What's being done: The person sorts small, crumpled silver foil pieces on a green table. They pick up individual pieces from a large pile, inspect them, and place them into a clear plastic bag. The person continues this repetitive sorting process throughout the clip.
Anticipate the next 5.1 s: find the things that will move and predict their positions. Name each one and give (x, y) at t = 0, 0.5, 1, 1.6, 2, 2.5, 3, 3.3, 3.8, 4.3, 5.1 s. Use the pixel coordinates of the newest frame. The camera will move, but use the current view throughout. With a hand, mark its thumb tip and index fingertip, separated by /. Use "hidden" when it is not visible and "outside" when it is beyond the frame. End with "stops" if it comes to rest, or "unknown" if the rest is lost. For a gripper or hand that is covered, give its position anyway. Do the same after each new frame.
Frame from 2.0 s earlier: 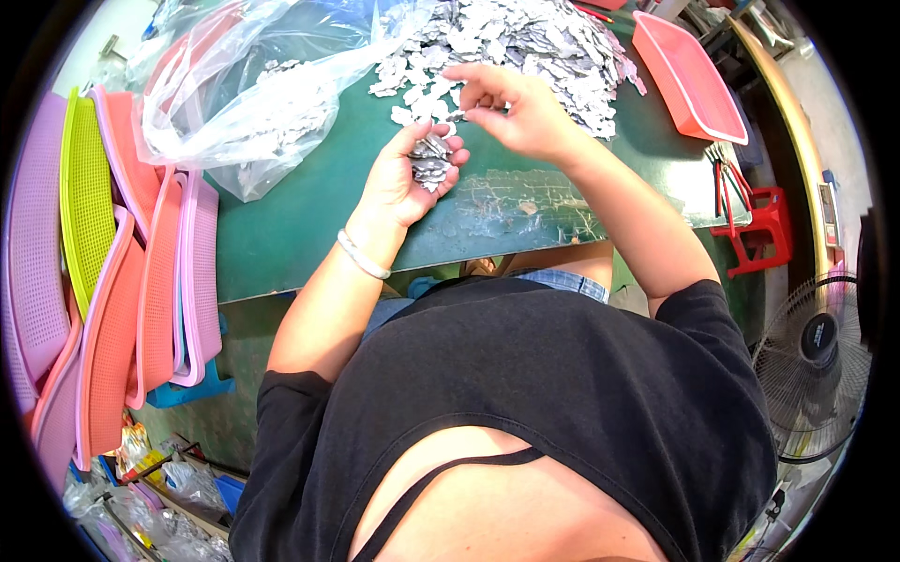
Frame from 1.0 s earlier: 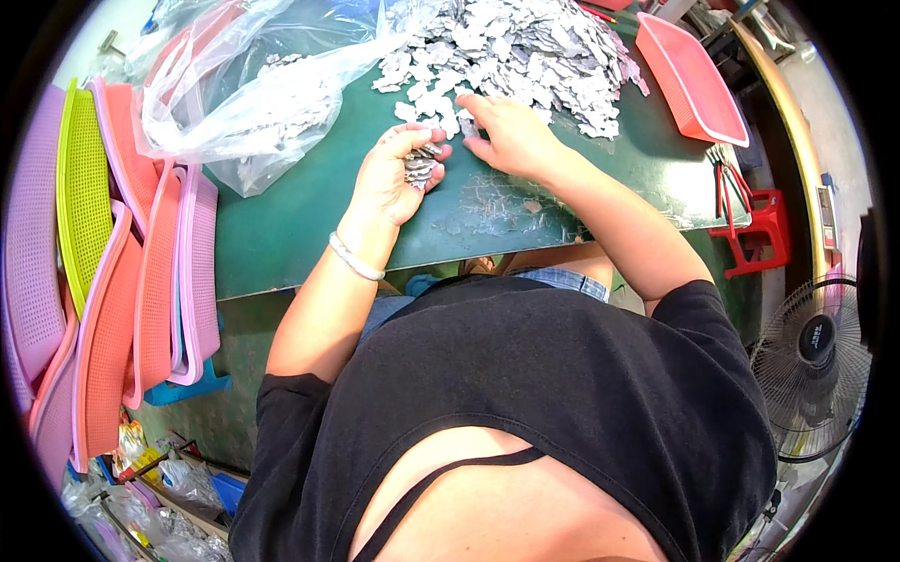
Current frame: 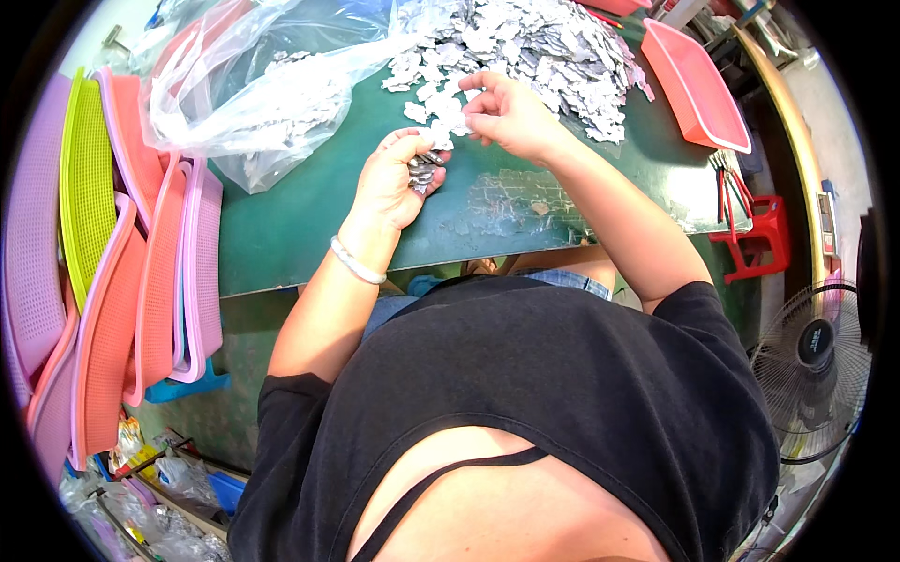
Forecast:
handful of silver foil pieces: (423, 170) (427, 164) (339, 64) hidden hidden hidden hidden hidden hidden hidden hidden
handful of silver foil pieces: hidden hidden hidden hidden (427, 120) (391, 163) (402, 161) (395, 147) (408, 159) stops
left hand: (427, 138)/(420, 130) (426, 133)/(423, 135) (343, 26)/(333, 26) (362, 73)/(365, 68) (415, 124)/(418, 121) (399, 139)/(400, 129) (416, 134)/(414, 136) (415, 142)/(415, 139) (431, 154)/(430, 151) (425, 153)/(427, 152) (404, 138)/(408, 142)
right hand: (469, 122)/(461, 91) (449, 137)/(434, 106) (467, 95)/(459, 70) (445, 101)/(443, 76) (447, 115)/(436, 95) (446, 120)/(431, 98) (458, 113)/(440, 85) (467, 143)/(442, 110) (485, 94)/(476, 84) (453, 36)/(448, 24) (429, 125)/(416, 109)

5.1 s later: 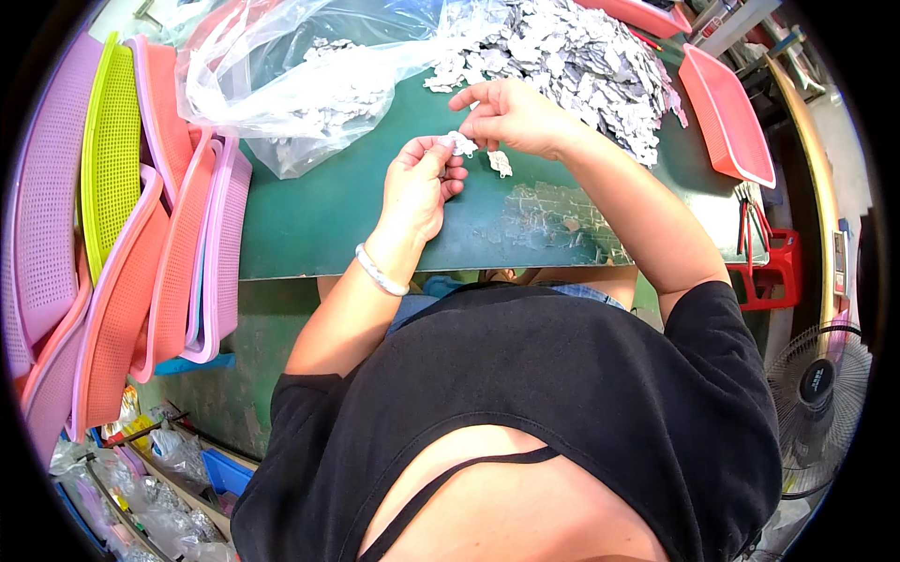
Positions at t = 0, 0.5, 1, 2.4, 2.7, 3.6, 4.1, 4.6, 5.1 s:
handful of silver foil pieces: (449, 159) (448, 165) (468, 182) (437, 193) (449, 174) (464, 188) (460, 194) (479, 195) (487, 188)
left hand: (445, 139)/(448, 144) (444, 150)/(448, 148) (468, 165)/(471, 165) (440, 162)/(442, 159) (469, 169)/(464, 169) (470, 160)/(468, 165) (467, 168)/(467, 161) (487, 167)/(485, 164) (491, 171)/(492, 161)
right hand: (471, 129)/(458, 111) (507, 161)/(503, 132) (504, 132)/(491, 111) (479, 176)/(481, 147) (488, 158)/(481, 135) (531, 125)/(518, 97) (528, 160)/(510, 131) (518, 155)/(507, 127) (552, 146)/(544, 103)

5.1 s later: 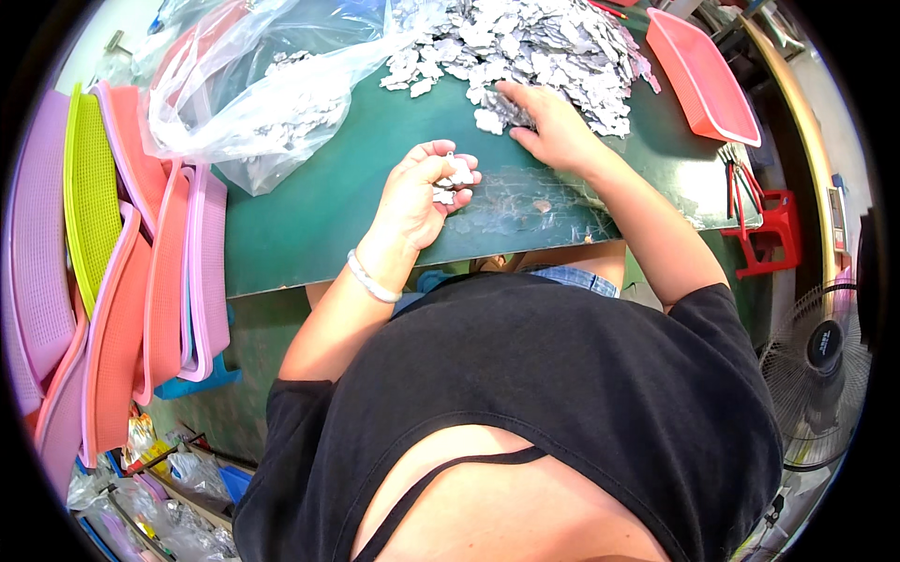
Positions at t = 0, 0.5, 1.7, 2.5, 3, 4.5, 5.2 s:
left hand: (453, 162)/(454, 152) (456, 154)/(459, 149) (475, 143)/(475, 136) (473, 141)/(473, 136) (471, 143)/(470, 144) (461, 144)/(463, 137) (454, 138)/(452, 135)
right hand: (517, 128)/(503, 86) (516, 121)/(511, 92) (526, 116)/(518, 97) (525, 129)/(516, 104) (503, 129)/(490, 90) (505, 120)/(491, 89) (491, 124)/(479, 93)

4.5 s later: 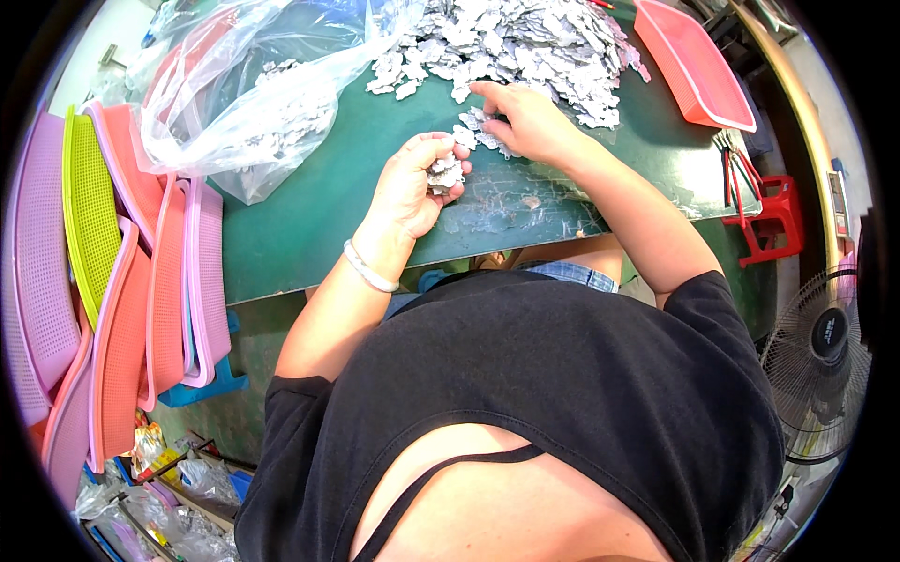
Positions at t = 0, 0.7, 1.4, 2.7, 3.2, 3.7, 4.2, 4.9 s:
handful of silver foil pieces: (444, 173) (439, 172) (444, 169) (429, 175) (439, 177) (431, 174) (430, 170) (397, 166)
small silver foil piece: hidden hidden hidden hidden hidden (471, 150) (444, 134) outside
left hand: (446, 145)/(449, 137) (439, 139)/(438, 136) (447, 132)/(447, 135) (432, 141)/(432, 138) (441, 146)/(440, 147) (429, 142)/(429, 140) (422, 134)/(421, 130) (394, 127)/(398, 128)
right hand: (492, 118)/(476, 88) (477, 123)/(463, 93) (469, 123)/(458, 97) (494, 157)/(488, 128) (476, 133)/(455, 99) (483, 137)/(459, 111) (468, 147)/(454, 95) outside

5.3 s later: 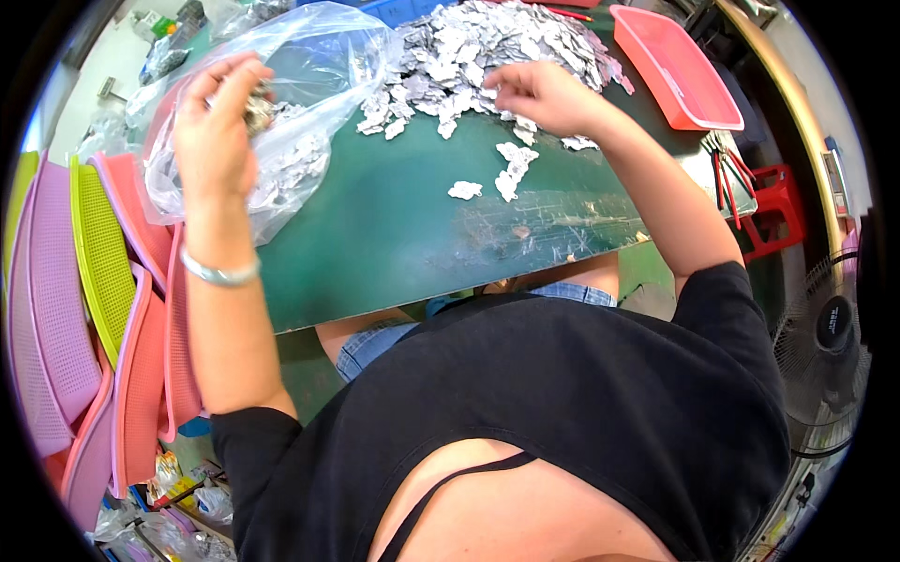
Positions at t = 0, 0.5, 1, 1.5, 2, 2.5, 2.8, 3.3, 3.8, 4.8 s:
handful of silver foil pieces: hidden hidden (494, 182) (467, 195) (464, 194) (426, 206) (437, 192) (454, 181) (481, 196) (475, 195)
left hand: (259, 66)/(260, 58) (388, 133)/(382, 117) (485, 175)/(488, 166) (468, 196)/(472, 184) (469, 197)/(468, 185) (430, 193)/(433, 182) (463, 196)/(448, 187) (468, 184)/(464, 176) (486, 169)/(500, 170) (484, 172)/(484, 163)
right hand: (506, 101)/(490, 83) (538, 172)/(507, 137) (513, 181)/(481, 149) (517, 192)/(491, 173) (493, 184)/(471, 155) (480, 190)/(458, 160) (485, 180)/(458, 155) (519, 160)/(497, 128) (516, 160)/(495, 118) (534, 160)/(518, 125)

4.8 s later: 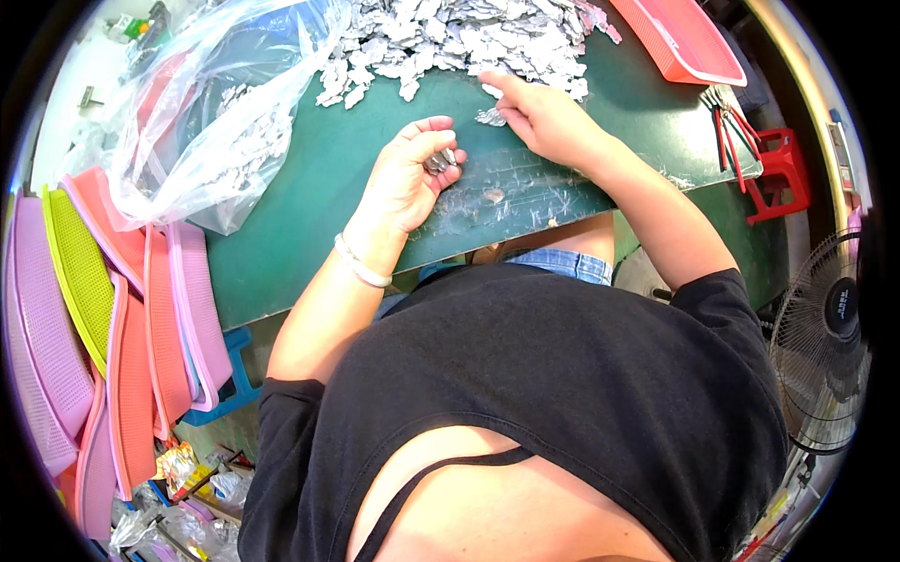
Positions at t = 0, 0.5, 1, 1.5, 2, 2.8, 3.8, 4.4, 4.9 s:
handful of silver foil pieces: (440, 160) (452, 155) (448, 161) (447, 149) (455, 157) (433, 156) (445, 143) (443, 137) (430, 139)
left hand: (447, 134)/(448, 124) (450, 131)/(448, 126) (455, 128)/(454, 123) (444, 126)/(450, 125) (463, 124)/(462, 127) (438, 123)/(446, 125) (444, 120)/(439, 119) (443, 110)/(438, 109) (432, 115)/(431, 100)
right hand: (505, 116)/(484, 80) (512, 97)/(493, 55) (502, 104)/(491, 76) (499, 125)/(488, 91) (510, 82)/(500, 51) (497, 101)/(482, 63) (479, 84)/(457, 57) (479, 83)/(465, 56) (480, 75)/(469, 54)

